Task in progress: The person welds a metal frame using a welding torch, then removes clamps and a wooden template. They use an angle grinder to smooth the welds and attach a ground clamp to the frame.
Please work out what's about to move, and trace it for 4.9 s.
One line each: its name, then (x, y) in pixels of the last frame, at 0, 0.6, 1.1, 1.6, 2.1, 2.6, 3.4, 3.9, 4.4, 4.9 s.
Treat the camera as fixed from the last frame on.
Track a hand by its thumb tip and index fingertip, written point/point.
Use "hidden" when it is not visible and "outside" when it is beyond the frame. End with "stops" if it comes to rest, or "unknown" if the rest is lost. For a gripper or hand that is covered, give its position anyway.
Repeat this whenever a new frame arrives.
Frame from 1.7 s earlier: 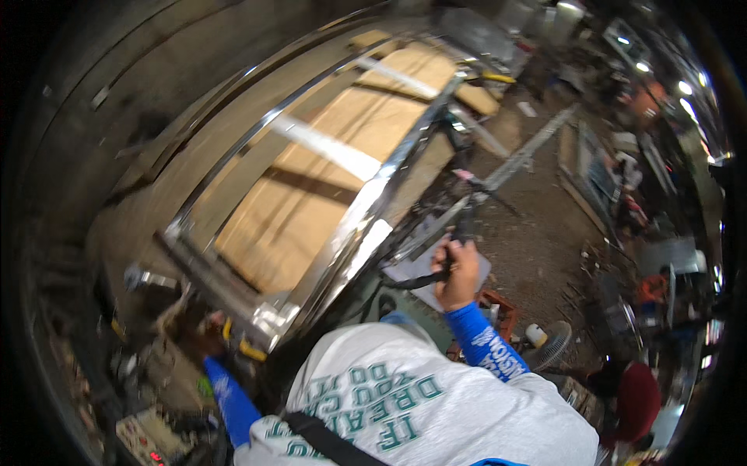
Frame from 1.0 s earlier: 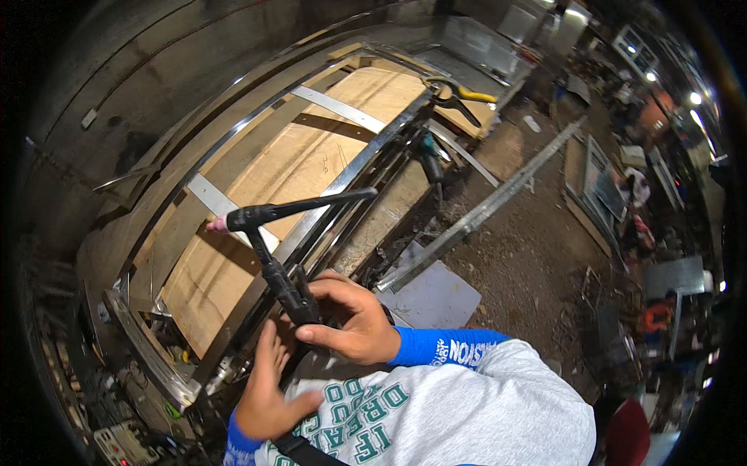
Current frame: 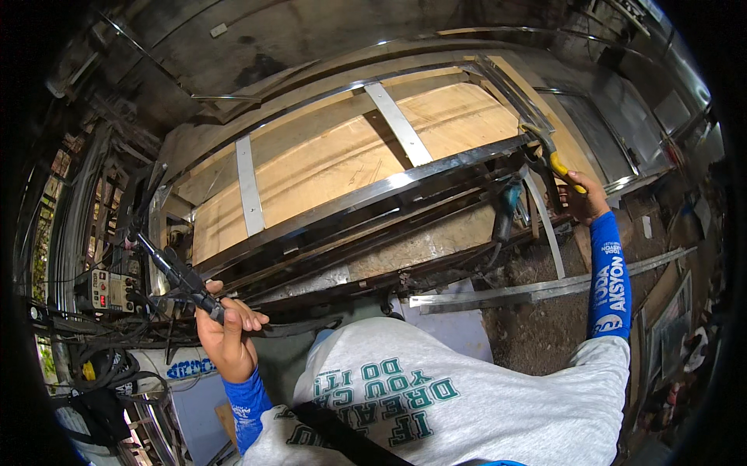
black TIG welding torch with pink nozzle: (173, 270) (173, 265) (112, 359) (114, 396) (146, 320) (191, 261) hidden hidden hidden hidden
yellow and black spring clamp: (551, 155) (522, 256) (325, 324) (197, 288) (198, 279) stops
long plywood board: (344, 169) (344, 169) (344, 169) (344, 169) (344, 169) (344, 169) (337, 186) (353, 179) (375, 192) (366, 205)
left hand: (230, 305)/(222, 279) (215, 304)/(210, 276) (160, 380)/(152, 358) (167, 409)/(163, 400) (179, 330)/(174, 324) (198, 265)/(199, 260) (287, 326)/(284, 313) (302, 290)/(301, 276) (335, 263)/(343, 260) (314, 262)/(335, 261)
right hand: (575, 172)/(557, 177) (540, 299)/(521, 274) (343, 338)/(341, 324) (195, 307)/(213, 298) (274, 362)/(275, 353) (327, 344)/(334, 340) (459, 201)/(430, 182) (463, 198)/(441, 187) (492, 190)/(474, 174) (473, 192)/(473, 196)

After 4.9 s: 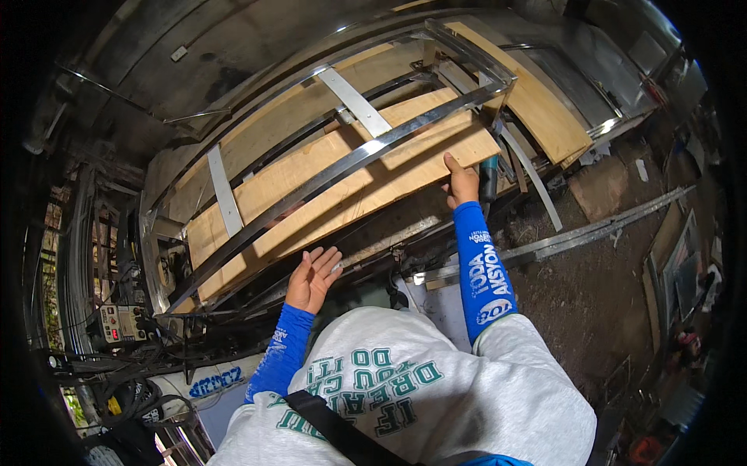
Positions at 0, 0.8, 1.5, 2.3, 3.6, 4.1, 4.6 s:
long plywood board: (344, 189) (428, 361) (579, 318) (580, 114) (516, 109) stops
left hand: (302, 253)/(324, 249) (350, 331)/(364, 313) (535, 212)/(540, 214) (492, 246)/(478, 211) (326, 388)/(309, 374) (268, 360)/(250, 345) (206, 293)/(198, 296)
right hand: (449, 155)/(450, 160) (613, 390)/(611, 378) outside/(528, 457) (613, 222)/(598, 223) (449, 312)/(450, 307) (416, 295)/(416, 296) (286, 331)/(291, 319)

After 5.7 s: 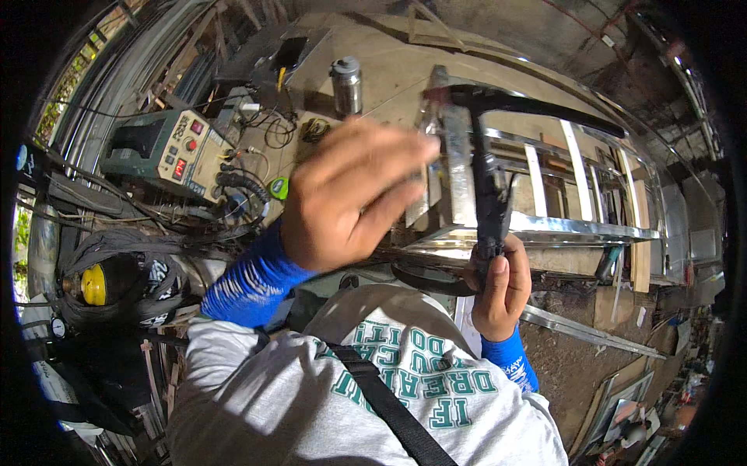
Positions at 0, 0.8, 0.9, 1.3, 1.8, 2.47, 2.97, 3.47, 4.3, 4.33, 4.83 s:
black TIG welding torch with pink nozzle: (488, 186) (535, 142) (536, 142) (535, 145) (531, 144) (520, 139) (516, 138) (509, 142) (447, 133) (443, 134) (400, 158)
left hand: (429, 194)/(443, 150) (555, 89)/(536, 64) (530, 66)/(515, 45) (481, 113)/(479, 101) (498, 111)/(496, 102) (497, 111)/(494, 107) (483, 121)/(475, 113) (488, 115)/(481, 111) (332, 167)/(326, 157) (342, 177)/(335, 167) (447, 327)/(452, 322)
right hand: (499, 256)/(486, 235) (574, 188)/(561, 191) (573, 185)/(560, 196) (574, 189)/(554, 193) (574, 189)/(555, 192) (572, 188)/(553, 195) (575, 187)/(556, 192) (567, 186)/(554, 197) (513, 183)/(520, 175) (509, 186)/(518, 174) (482, 332)/(487, 313)

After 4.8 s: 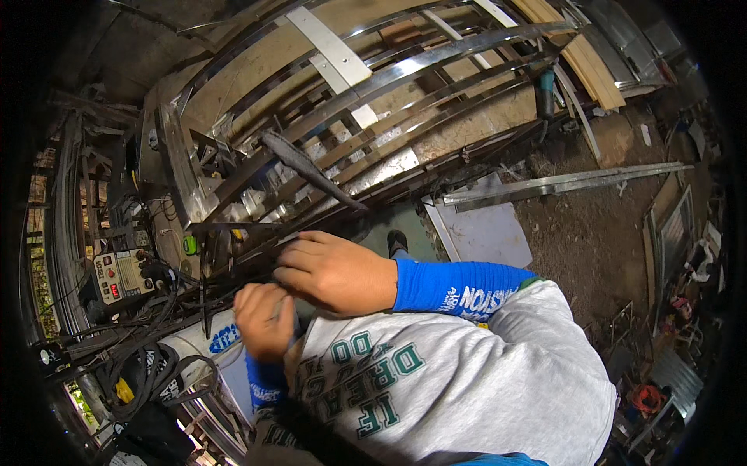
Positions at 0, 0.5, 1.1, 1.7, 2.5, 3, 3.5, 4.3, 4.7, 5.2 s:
thin tungsten electrode rod: hidden hidden hidden hidden hidden hidden (289, 327) (236, 294) hidden hidden
teal angle grinder: (545, 86) (545, 86) (544, 82) (568, 115) (400, 268) (277, 431) (262, 393) (194, 355) (156, 340) (158, 340)
left hand: (288, 300)/(284, 294) (340, 307)/(335, 307) (433, 314)/(421, 303) (448, 320)/(427, 304) (396, 318)/(392, 306) (290, 403)/(279, 396) (278, 385)/(294, 362) (226, 364)/(240, 326) (187, 342)/(211, 317) (187, 336)/(210, 309)
right hand: (307, 294)/(284, 278) (437, 232)/(424, 225) (527, 97)/(544, 102) (549, 133)/(555, 133) (435, 281)/(431, 259) (358, 317)/(344, 318) (296, 324)/(289, 327) (241, 290)/(236, 286) (198, 334)/(194, 315) (208, 312)/(200, 291)

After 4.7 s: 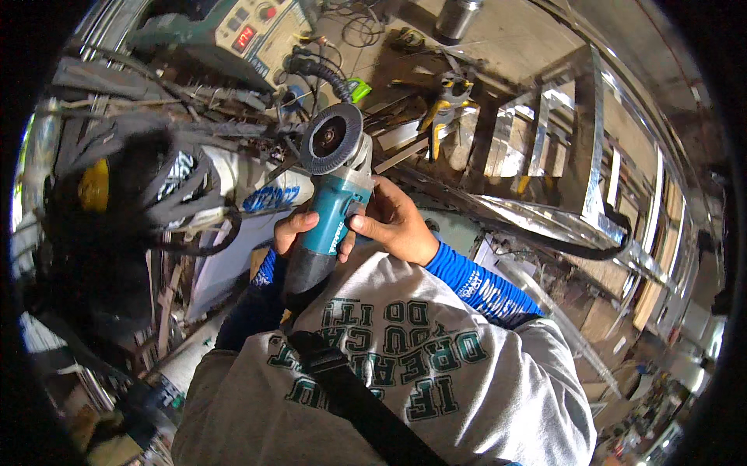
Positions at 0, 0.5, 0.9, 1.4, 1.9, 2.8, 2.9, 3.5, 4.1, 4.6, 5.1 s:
thin tungsten electrode rod: hidden hidden hidden (495, 255) (494, 247) (482, 244) (481, 244) (478, 238) (477, 234) (494, 224) (487, 237)
teal angle grinder: (333, 207) (394, 224) (411, 251) (412, 292) (427, 287) (421, 291) (420, 292) (417, 288) stops
left hand: (309, 214)/(359, 207) (376, 237)/(414, 222) (416, 278)/(427, 240) (427, 309)/(410, 268) (439, 307)/(423, 258) (429, 312)/(414, 256) (428, 313)/(413, 256) (426, 306)/(409, 249) (428, 305)/(412, 254) (429, 307)/(412, 251) (425, 306)/(407, 255)
right hand: (354, 226)/(345, 187) (417, 229)/(418, 190) (439, 245)/(427, 211) (508, 263)/(506, 257) (502, 259)/(502, 252) (497, 259)/(492, 251) (496, 259)/(491, 251) (494, 259)/(487, 244) (493, 258)/(486, 239) (505, 237)/(504, 225) (503, 247)/(503, 241)

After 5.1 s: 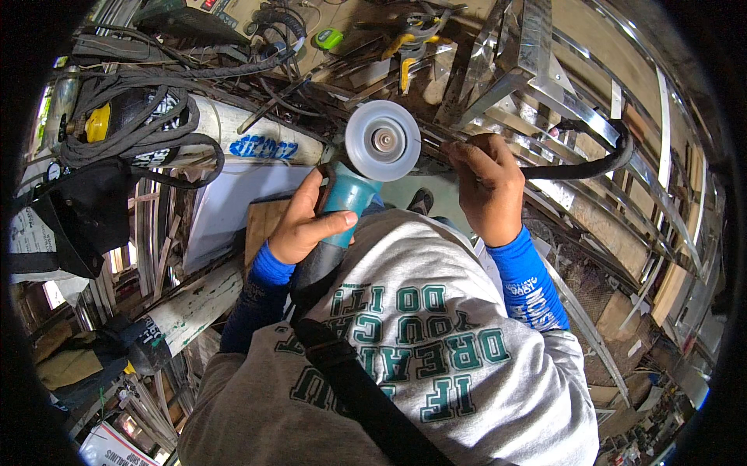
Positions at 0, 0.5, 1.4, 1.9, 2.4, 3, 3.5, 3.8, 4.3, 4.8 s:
right hand: (460, 158)/(455, 147) (452, 162)/(440, 146) (450, 165)/(437, 147) (452, 165)/(434, 144) (456, 169)/(439, 144) (462, 157)/(453, 138) (458, 156)/(443, 138) stops

